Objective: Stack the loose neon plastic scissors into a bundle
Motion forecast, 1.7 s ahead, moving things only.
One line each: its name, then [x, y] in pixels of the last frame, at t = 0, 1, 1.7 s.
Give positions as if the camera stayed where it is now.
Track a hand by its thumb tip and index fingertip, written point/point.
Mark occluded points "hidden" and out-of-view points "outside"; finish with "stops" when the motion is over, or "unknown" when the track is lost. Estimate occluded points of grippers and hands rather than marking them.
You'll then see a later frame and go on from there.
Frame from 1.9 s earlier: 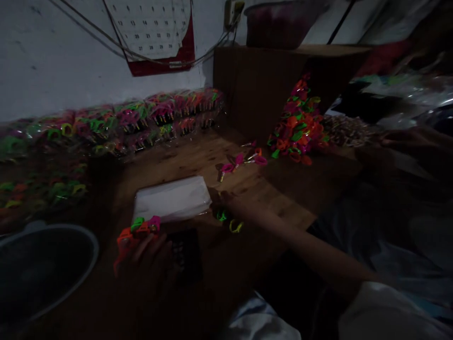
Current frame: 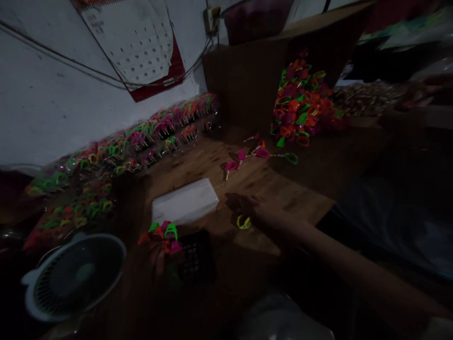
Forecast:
yellow plastic scissors: [243, 223] hidden [178, 226]
left hand: [160, 248]/[164, 240] [171, 260]/[166, 242] [170, 259]/[164, 244]

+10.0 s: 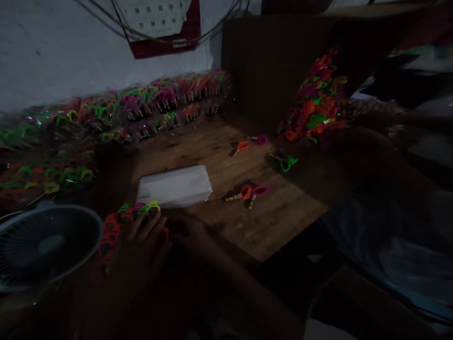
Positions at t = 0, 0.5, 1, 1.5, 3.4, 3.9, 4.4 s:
bundle of neon plastic scissors: [131, 230] [129, 233] [133, 233] [136, 235] [131, 239] [133, 234] [133, 233]
yellow plastic scissors: [154, 207] [156, 217] [156, 214] [156, 213] [156, 215] [156, 208] [154, 208]
orange plastic scissors: [245, 193] [215, 202] [172, 219] [164, 225] hidden hidden hidden
magenta plastic scissors: [258, 192] [258, 192] [258, 192] [258, 192] [171, 221] [172, 208] [171, 210]
orange plastic scissors: [242, 145] [242, 145] [242, 145] [242, 145] [242, 145] [250, 139] hidden
left hand: [166, 241]/[167, 217] [154, 256]/[165, 233] [150, 260]/[157, 232] [158, 256]/[154, 232] [162, 247]/[160, 223] [174, 237]/[166, 218] [173, 238]/[166, 220]
right hand: [178, 230]/[174, 222] [226, 212]/[225, 203] [167, 236]/[166, 227] [160, 241]/[156, 230] [169, 238]/[163, 234] [237, 147]/[240, 140] unknown

